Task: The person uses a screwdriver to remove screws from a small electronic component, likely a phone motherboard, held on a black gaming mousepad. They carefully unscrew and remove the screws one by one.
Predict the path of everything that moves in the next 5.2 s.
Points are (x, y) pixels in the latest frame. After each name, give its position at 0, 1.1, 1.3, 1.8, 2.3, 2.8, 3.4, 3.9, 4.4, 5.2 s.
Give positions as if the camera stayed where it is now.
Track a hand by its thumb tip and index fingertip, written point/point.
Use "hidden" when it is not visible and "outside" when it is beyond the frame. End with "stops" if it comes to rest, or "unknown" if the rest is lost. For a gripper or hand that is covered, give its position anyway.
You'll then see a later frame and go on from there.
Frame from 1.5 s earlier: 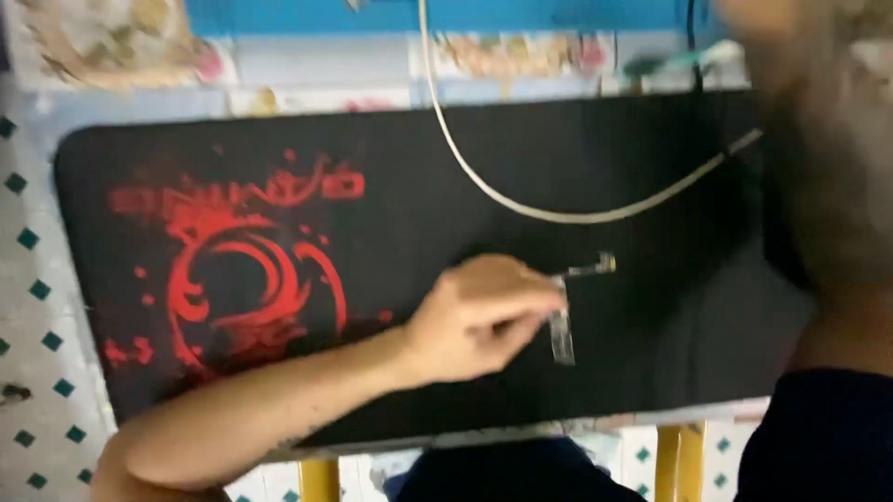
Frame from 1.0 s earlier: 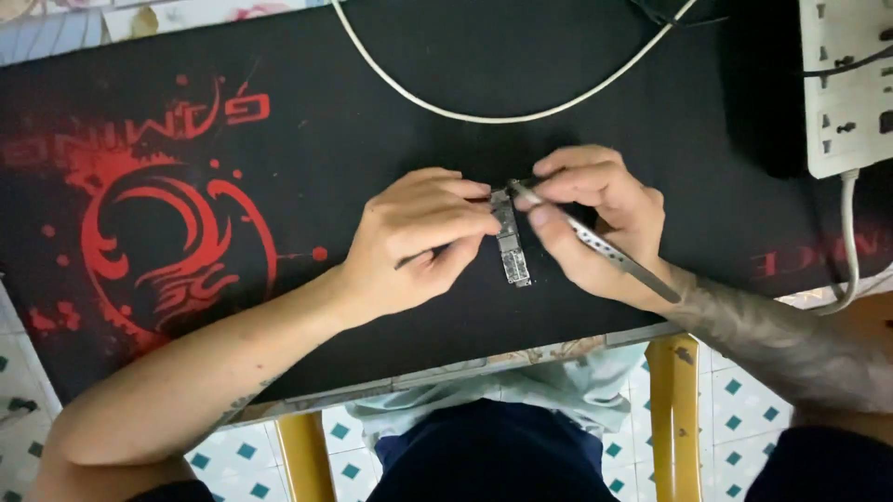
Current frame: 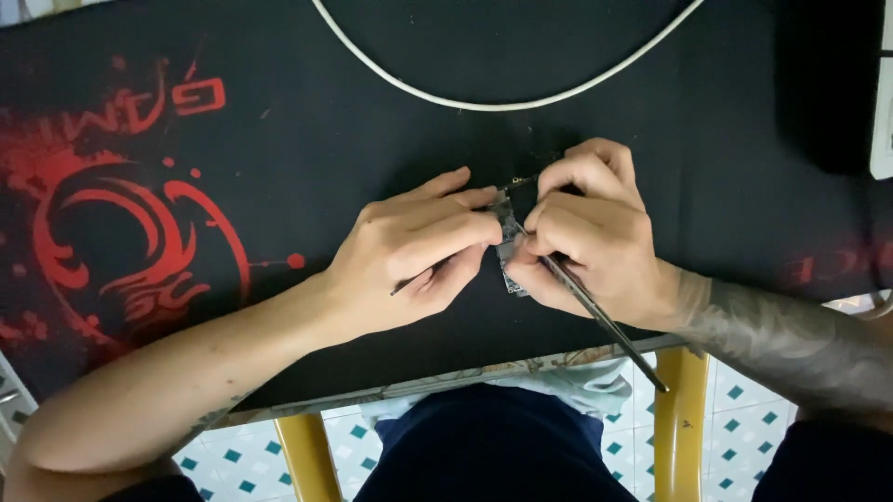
perforated metal tweezers: (593, 310) (614, 278) (599, 278) (606, 285) (611, 290) (613, 282) (617, 280) (613, 283) (616, 279) (615, 287)
thin black hand tool: (416, 278) (411, 270) (404, 274) (397, 279) stops
right hand: (521, 223)/(543, 252) (504, 223)/(534, 243) (508, 240)/(526, 238) (529, 237)/(551, 258) (528, 240)/(552, 262) (538, 232)/(557, 257) (539, 230)/(564, 258) (530, 226)/(553, 252) stops

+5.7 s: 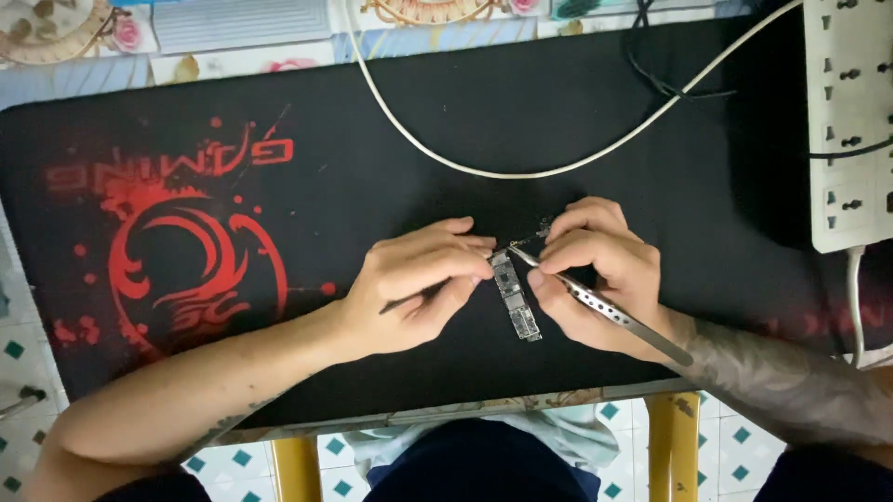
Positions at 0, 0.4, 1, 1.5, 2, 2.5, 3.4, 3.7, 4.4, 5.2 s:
phone motherboard with flex cable: (513, 296) (511, 293) (507, 293) (510, 293) (506, 293) (510, 288) (513, 284) (519, 282) (517, 281) (510, 278)
perforated metal tweezers: (603, 305) (604, 331) (585, 334) (597, 345) (595, 328) (608, 322) (599, 329) (609, 328) (599, 320) (593, 318)
left hand: (482, 273)/(505, 279) (480, 273)/(505, 278) (475, 270)/(490, 287) stops
right hand: (534, 264)/(543, 276) (531, 290)/(548, 314) (521, 287)/(533, 305) (527, 293)/(541, 321) (521, 289)/(535, 313) (530, 290)/(543, 317) (528, 282)/(535, 307) (535, 282)/(544, 310) (525, 277)/(533, 298) (527, 274)/(538, 288)

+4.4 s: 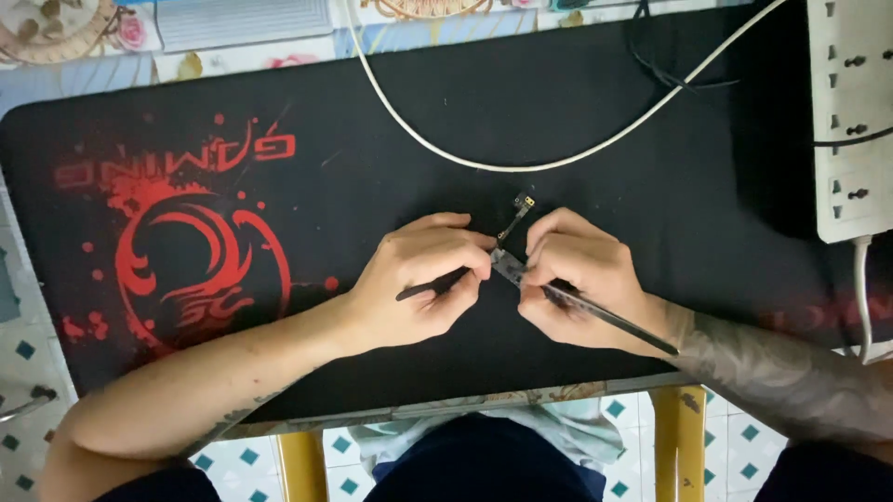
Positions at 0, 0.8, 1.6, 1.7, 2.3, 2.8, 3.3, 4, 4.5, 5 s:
perforated metal tweezers: (600, 312) (594, 311) (602, 321) (597, 323) (595, 315) (610, 316) (615, 314) (622, 325) (643, 246) (657, 269)
thin black hand tool: (431, 286) (431, 290) (432, 287) (432, 290) (429, 289) (429, 290) (430, 289) (431, 290) (442, 352) (432, 335)
left hand: (478, 265)/(489, 280) (478, 267)/(489, 282) (482, 268)/(493, 283) (482, 269)/(492, 284) (480, 269)/(490, 283) (477, 269)/(488, 284) (479, 271)/(489, 288) (479, 273)/(490, 288) (508, 312)/(522, 308) (504, 300)/(525, 297)
right hand: (526, 271)/(533, 292) (528, 267)/(538, 281) (521, 276)/(548, 304) (522, 274)/(543, 299) (526, 270)/(549, 297) (535, 265)/(555, 291) (533, 272)/(553, 295) (537, 269)/(552, 297) (562, 205)/(570, 194) (553, 259)/(580, 273)

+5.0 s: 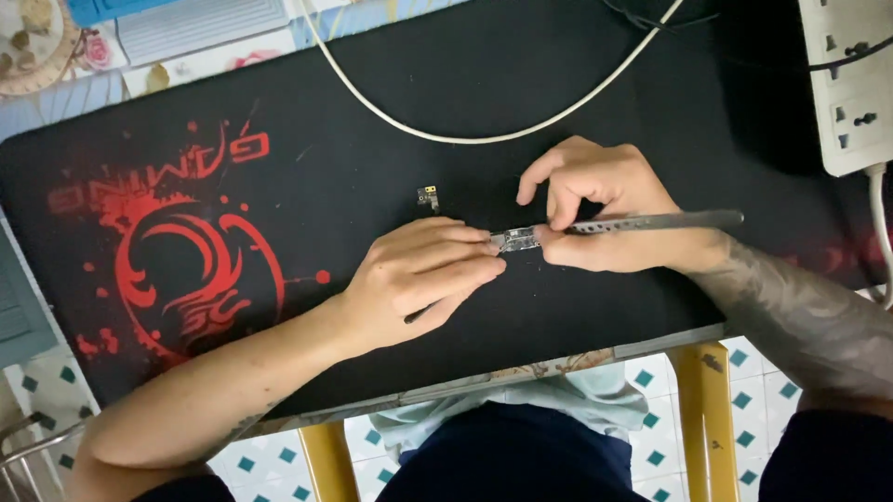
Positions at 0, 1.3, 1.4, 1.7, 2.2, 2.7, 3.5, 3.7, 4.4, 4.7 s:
perforated metal tweezers: (642, 222) (630, 206) (642, 202) (634, 225) (641, 226) (639, 229) (618, 236) (632, 234) (618, 235) (627, 240)
right hand: (536, 225)/(563, 236) (541, 205)/(546, 210) (541, 206)/(543, 202) (536, 226)/(559, 230) (538, 224)/(561, 238) (542, 213)/(562, 230) (533, 222)/(552, 233) (537, 212)/(554, 229) (536, 219)/(555, 233) (534, 227)/(555, 241)

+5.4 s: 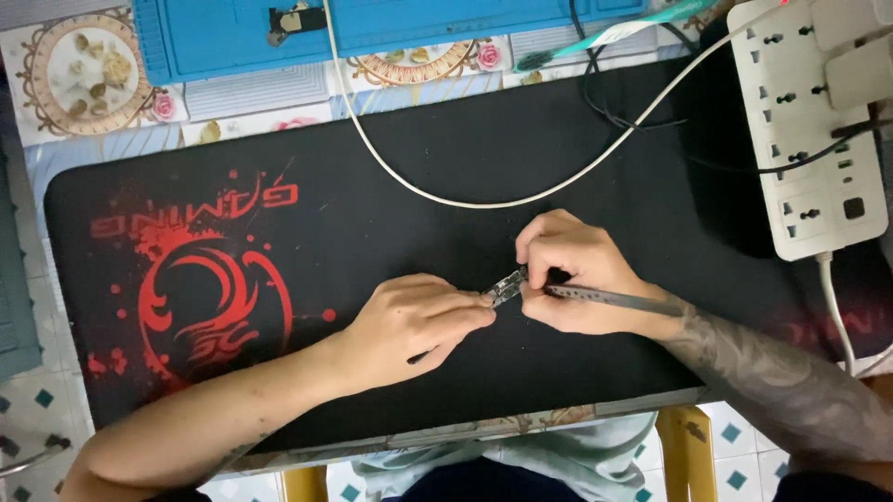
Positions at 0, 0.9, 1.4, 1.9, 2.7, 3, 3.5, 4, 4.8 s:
perforated metal tweezers: (604, 297) (601, 299) (594, 307) (600, 309) (601, 317) (604, 312) (607, 314) (608, 311) (609, 299)
right hand: (532, 276)/(545, 293) (524, 276)/(536, 291) (519, 284)/(521, 297) (525, 281)/(518, 295) (532, 283)/(518, 297) (532, 284)/(517, 293) (532, 286)/(523, 302) (535, 291)/(535, 307) (528, 298)/(548, 303)

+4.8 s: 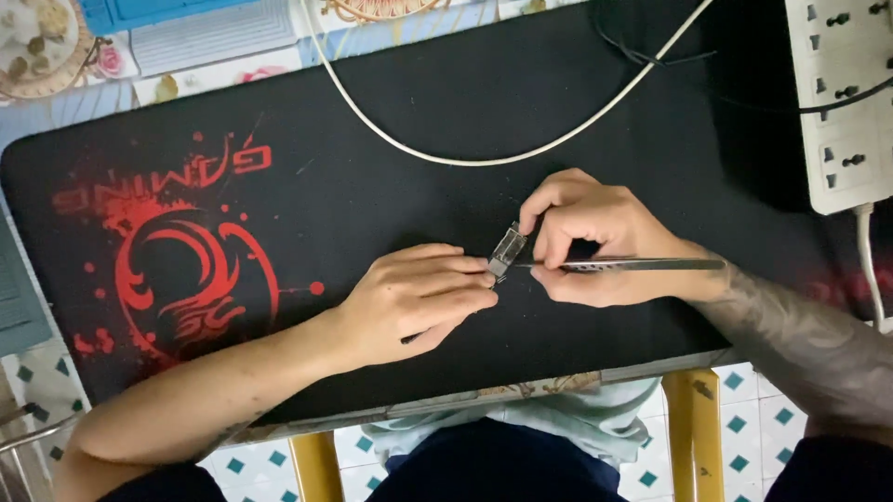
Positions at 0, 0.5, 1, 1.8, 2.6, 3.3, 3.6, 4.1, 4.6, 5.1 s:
phone motherboard with flex cable: (497, 269) (498, 267) (499, 267) (494, 273) (488, 286) stops
perforated metal tweezers: (621, 265) (618, 266) (624, 271) (622, 263) (610, 280) stops
left hand: (477, 301)/(496, 300) (479, 300)/(495, 298) (479, 304)/(492, 303) (477, 288)/(502, 281) (479, 295)/(495, 293) stops
right hand: (530, 264)/(552, 270) (532, 250)/(551, 269) (538, 253)/(557, 272) (532, 249)/(549, 258) (520, 265)/(540, 277) (520, 265)/(540, 280) (523, 257)/(544, 275) (519, 264)/(535, 279) (518, 260)/(535, 279) (514, 266)/(540, 286)

